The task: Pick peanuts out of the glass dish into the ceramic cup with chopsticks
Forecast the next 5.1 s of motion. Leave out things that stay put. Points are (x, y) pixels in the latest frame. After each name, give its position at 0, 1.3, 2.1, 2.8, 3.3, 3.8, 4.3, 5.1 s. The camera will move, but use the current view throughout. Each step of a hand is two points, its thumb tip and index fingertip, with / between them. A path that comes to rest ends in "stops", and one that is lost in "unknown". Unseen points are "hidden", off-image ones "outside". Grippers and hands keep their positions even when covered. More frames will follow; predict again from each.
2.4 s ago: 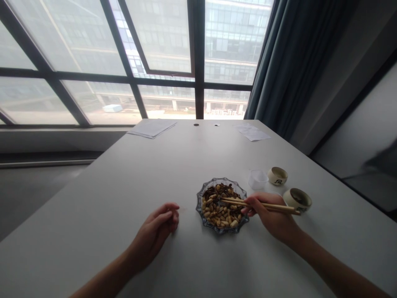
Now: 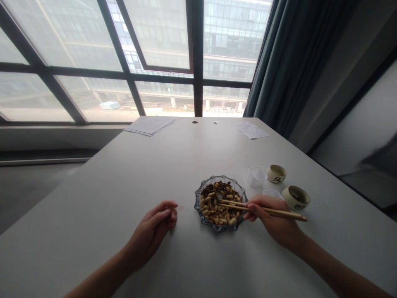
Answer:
pair of wooden chopsticks: (262, 210) (368, 225) (263, 211) (281, 210) (385, 229) (371, 225) (379, 229) (355, 226)
right hand: (248, 205)/(246, 213) (373, 219)/(359, 221) (252, 204)/(249, 215) (275, 198)/(267, 203) outside/(382, 223) (379, 214)/(361, 217) outside/(369, 220) (352, 210)/(331, 209)

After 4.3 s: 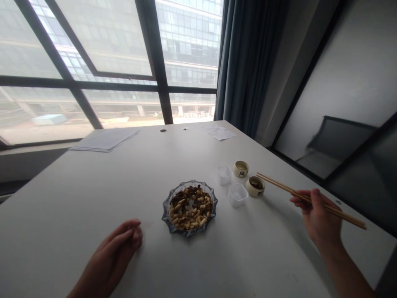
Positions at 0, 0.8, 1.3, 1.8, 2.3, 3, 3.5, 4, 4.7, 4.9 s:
pair of wooden chopsticks: (305, 198) (285, 200) (217, 209) (217, 212) (220, 207) (220, 204) (228, 201) (301, 190) (302, 193) (306, 199)
right hand: (312, 189)/(301, 193) (281, 188)/(271, 191) (202, 207)/(206, 220) (204, 211)/(205, 223) (209, 202)/(211, 216) (209, 200)/(210, 212) (218, 192)/(216, 201) (309, 180)/(300, 185) (294, 184)/(290, 187) (295, 185)/(292, 190)

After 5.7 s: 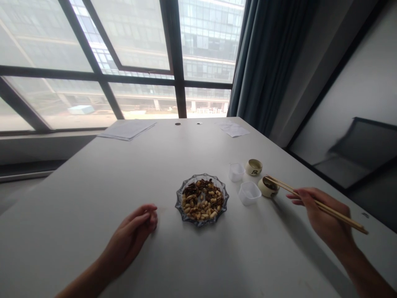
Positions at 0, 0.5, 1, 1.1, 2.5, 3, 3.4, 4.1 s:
pair of wooden chopsticks: (311, 201) (250, 209) (240, 200) (244, 201) (230, 202) (233, 201) (236, 201) (232, 205)
right hand: (299, 191)/(296, 192) (242, 208)/(236, 211) (229, 198)/(226, 202) (231, 200)/(228, 205) (218, 200)/(218, 208) (221, 196)/(219, 207) (221, 197)/(221, 208) (220, 199)/(219, 213)

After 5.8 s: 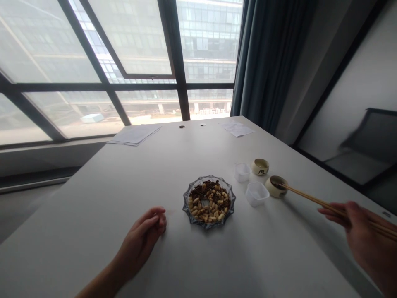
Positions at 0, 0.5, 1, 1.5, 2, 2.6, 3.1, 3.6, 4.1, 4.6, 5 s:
pair of wooden chopsticks: (335, 209) (339, 209) (335, 211) (231, 220) (237, 213) (236, 209) (238, 209) (314, 194) (321, 194) (276, 177) (271, 180)
right hand: (343, 201)/(332, 206) (338, 198)/(330, 201) (330, 200)/(320, 200) (220, 222)/(214, 227) (224, 215)/(221, 219) (223, 207)/(223, 216) (225, 205)/(222, 214) (312, 183)/(305, 184) (304, 182)/(300, 186) (264, 175)/(268, 184) (261, 179)/(269, 188)

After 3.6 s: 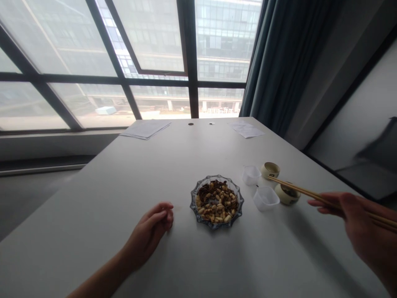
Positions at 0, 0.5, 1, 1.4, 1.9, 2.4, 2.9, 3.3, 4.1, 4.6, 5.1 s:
pair of wooden chopsticks: (332, 204) (339, 205) (288, 182) (283, 185) (281, 187) (297, 181) (298, 177) (299, 179) (345, 192) (370, 226) (272, 206)
right hand: (331, 193)/(322, 192) (319, 191)/(314, 194) (275, 179)/(278, 188) (271, 183)/(279, 192) (270, 185)/(277, 194) (284, 180)/(287, 188) (285, 173)/(283, 178) (286, 175)/(286, 179) (349, 185)/(340, 185) (363, 209)/(349, 210) (262, 199)/(255, 205)

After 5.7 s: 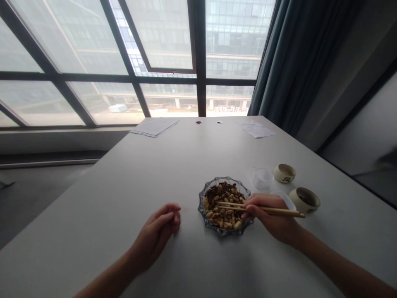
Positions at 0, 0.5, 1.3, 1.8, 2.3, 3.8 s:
pair of wooden chopsticks: (259, 209) (257, 211) (255, 217) (334, 213) outside (271, 222)
left hand: (175, 213)/(178, 210) (174, 213)/(178, 210) (174, 213)/(178, 210) (176, 212)/(179, 208) (182, 209)/(182, 200) (183, 215)/(187, 210)
right hand: (247, 207)/(245, 215) (247, 207)/(244, 215) (247, 214)/(243, 225) (318, 203)/(305, 204) (396, 193)/(373, 196) (263, 225)/(261, 236)

